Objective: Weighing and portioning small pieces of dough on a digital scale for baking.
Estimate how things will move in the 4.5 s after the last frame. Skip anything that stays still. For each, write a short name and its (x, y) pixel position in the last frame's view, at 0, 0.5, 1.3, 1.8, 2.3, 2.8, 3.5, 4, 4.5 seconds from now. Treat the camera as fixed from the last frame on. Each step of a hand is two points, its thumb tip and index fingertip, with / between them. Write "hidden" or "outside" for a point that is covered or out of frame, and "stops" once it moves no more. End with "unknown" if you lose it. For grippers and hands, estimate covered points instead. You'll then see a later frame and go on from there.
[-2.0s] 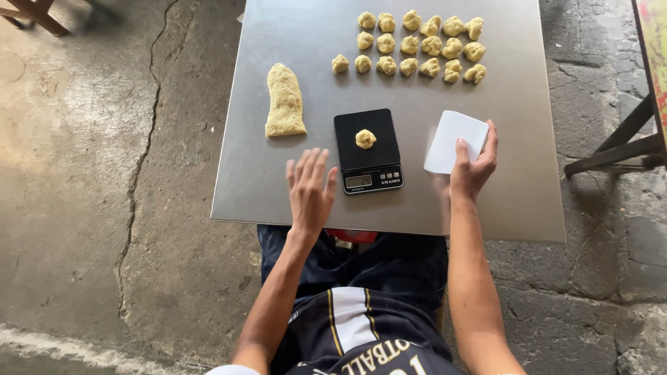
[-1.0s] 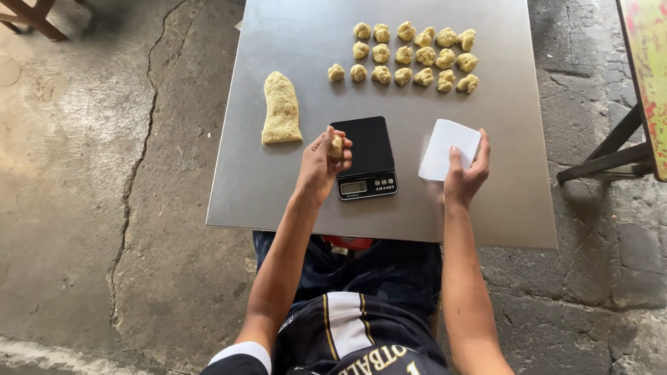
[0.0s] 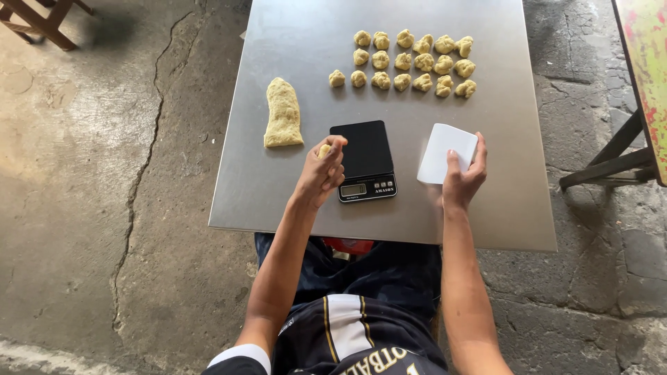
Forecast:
yellow dough ball: (325, 151) (349, 150) (361, 135) (356, 120) (356, 140) (356, 140) (356, 140) (360, 141) (295, 186)
left hand: (338, 141)/(346, 141) (357, 154)/(349, 119) (373, 110)/(372, 131) (380, 110)/(385, 103) (352, 117)/(357, 109) (290, 164)/(296, 176) (307, 156)/(311, 149) (360, 141)/(361, 133) (301, 198)/(297, 181)

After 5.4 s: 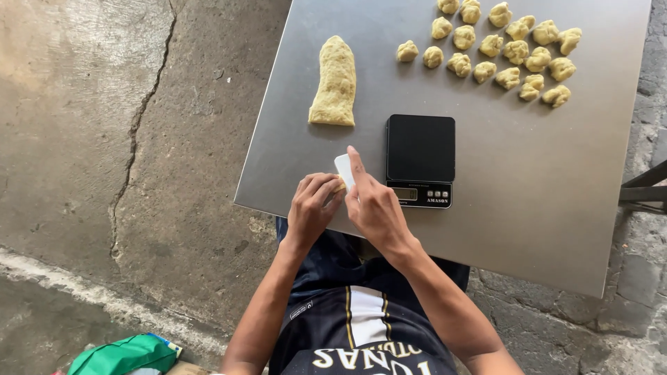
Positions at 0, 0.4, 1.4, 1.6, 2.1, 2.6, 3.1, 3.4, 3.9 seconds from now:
white plastic dough scraper: (345, 170) (363, 162) (522, 181) (518, 182) (514, 183) (513, 181) (513, 182) (525, 187) (379, 209)
yellow dough ball: (339, 184) (335, 188) hidden hidden (419, 161) stops
small dough scrap: hidden (345, 172) (345, 172) (345, 172) (345, 172) (345, 172) (355, 175) (367, 188) (355, 190)
left hand: (343, 189)/(342, 182) (338, 190)/(340, 176) (474, 133)/(485, 133) (483, 115)/(501, 102) (475, 127)/(480, 118) (333, 169)/(337, 161) (366, 181)/(374, 168) (376, 197)/(380, 187) (356, 196)/(358, 191)
right hand: (356, 187)/(347, 149) (369, 172)/(377, 130) (529, 184)/(576, 172) (525, 182)/(570, 168) (522, 183)/(565, 168) (518, 182)/(562, 166) (520, 183)/(562, 167) (532, 190)/(580, 180) (384, 210)/(396, 174)

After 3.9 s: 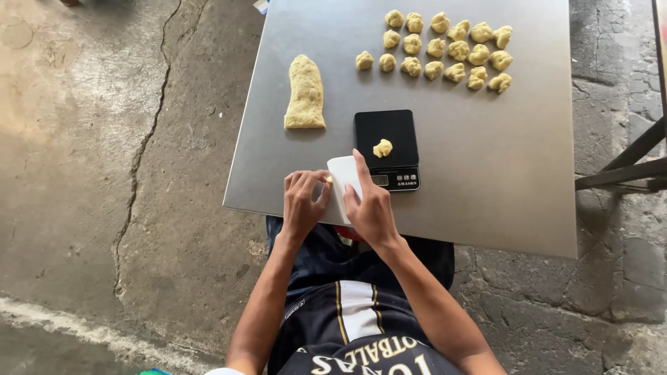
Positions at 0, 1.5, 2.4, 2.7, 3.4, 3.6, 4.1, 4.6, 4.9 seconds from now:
white plastic dough scraper: (344, 185) (462, 161) (460, 162) stops
yellow dough ball: (382, 148) (382, 148) (382, 148) (382, 148) (390, 147) (380, 140) (330, 143) (329, 145) (341, 135)
left hand: (328, 183)/(329, 178) (364, 149)/(366, 144) (339, 181)/(317, 146) (337, 188)/(319, 153) (395, 155)/(394, 138) (377, 135)/(381, 118) (333, 123)/(343, 129) (325, 115)/(340, 139) (342, 129)/(350, 125)
right hand: (350, 187)/(354, 151) (468, 162)/(505, 145) (467, 162)/(502, 146) (466, 162)/(500, 145) (462, 162)/(497, 144) stops

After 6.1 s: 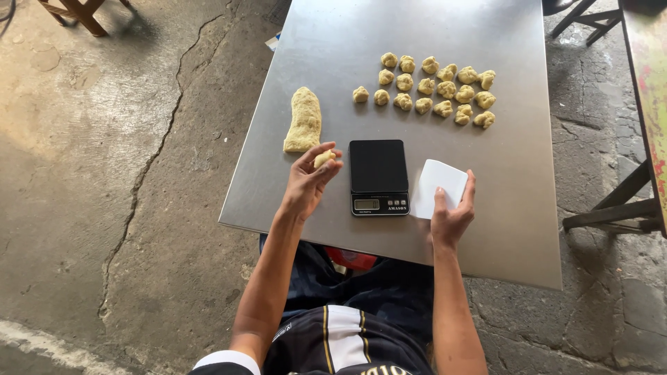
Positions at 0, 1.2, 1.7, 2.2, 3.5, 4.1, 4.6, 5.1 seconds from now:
yellow dough ball: (324, 159) (346, 63) (362, 73) stops
small dough scrap: (310, 199) (310, 199) (310, 199) (310, 199) (310, 199) (310, 199) (300, 174) (289, 148)
left hand: (333, 162)/(333, 145) (347, 52)/(356, 63) (365, 59)/(365, 57) (368, 69)/(374, 61) (354, 66)/(363, 57) (358, 96)/(358, 78) (319, 202)/(320, 200) (295, 142)/(293, 144)

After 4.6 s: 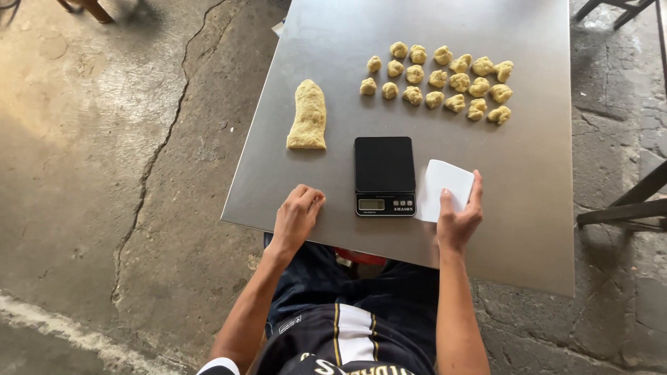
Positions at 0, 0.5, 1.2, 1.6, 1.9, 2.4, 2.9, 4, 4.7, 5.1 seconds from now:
white plastic dough scraper: (444, 191) (444, 192) (386, 149) (286, 128) (278, 126) (272, 130) (304, 200) (465, 171) stops
small dough scrap: (303, 170) (291, 145) (291, 141) (291, 140) (289, 143) (290, 145) (291, 148) hidden hidden (380, 153)
left hand: (322, 201)/(322, 199) (297, 139)/(295, 141) (292, 147)/(292, 141) (287, 146)/(286, 141) (284, 144)/(283, 139) (270, 147)/(275, 138) (294, 163)/(292, 147) (368, 167)/(369, 153) (397, 150)/(413, 140) (356, 146)/(366, 137)
right hand: (447, 191)/(476, 171) (448, 191)/(477, 173) (388, 153)/(419, 122) (293, 132)/(280, 96) (286, 130)/(268, 97) (285, 142)/(266, 108) (312, 204)/(302, 168) (471, 171)/(504, 153) stops

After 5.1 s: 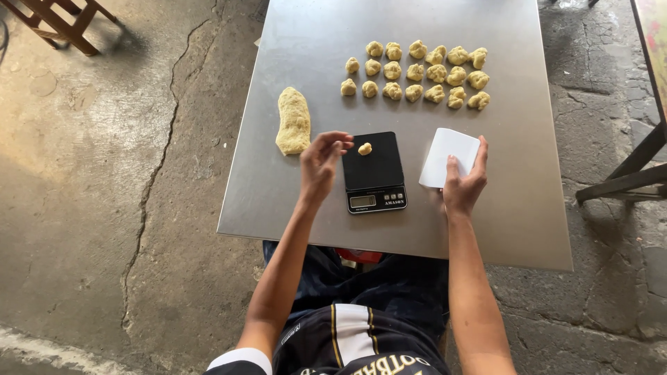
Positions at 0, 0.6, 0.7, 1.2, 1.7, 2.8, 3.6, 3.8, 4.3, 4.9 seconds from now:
white plastic dough scraper: (449, 158) (449, 158) (448, 159) (446, 158) (447, 158) (445, 159) (445, 159) (445, 159) (444, 158) (434, 138)
left hand: (339, 143)/(348, 134) (297, 190)/(290, 210) (297, 190)/(291, 210) (289, 185)/(292, 199) (291, 159)/(284, 142) (285, 158)/(279, 142) (291, 159)/(279, 142) (292, 160)/(280, 143) (296, 147)/(282, 149) (300, 160)/(296, 151)
right hand: (455, 157)/(483, 136) (453, 156)/(482, 136) (454, 157)/(481, 137) (450, 157)/(480, 137) (451, 156)/(480, 137) (450, 155)/(478, 137) (449, 157)/(478, 137) (449, 157)/(478, 137) (447, 157)/(476, 136) (441, 142)/(477, 126)

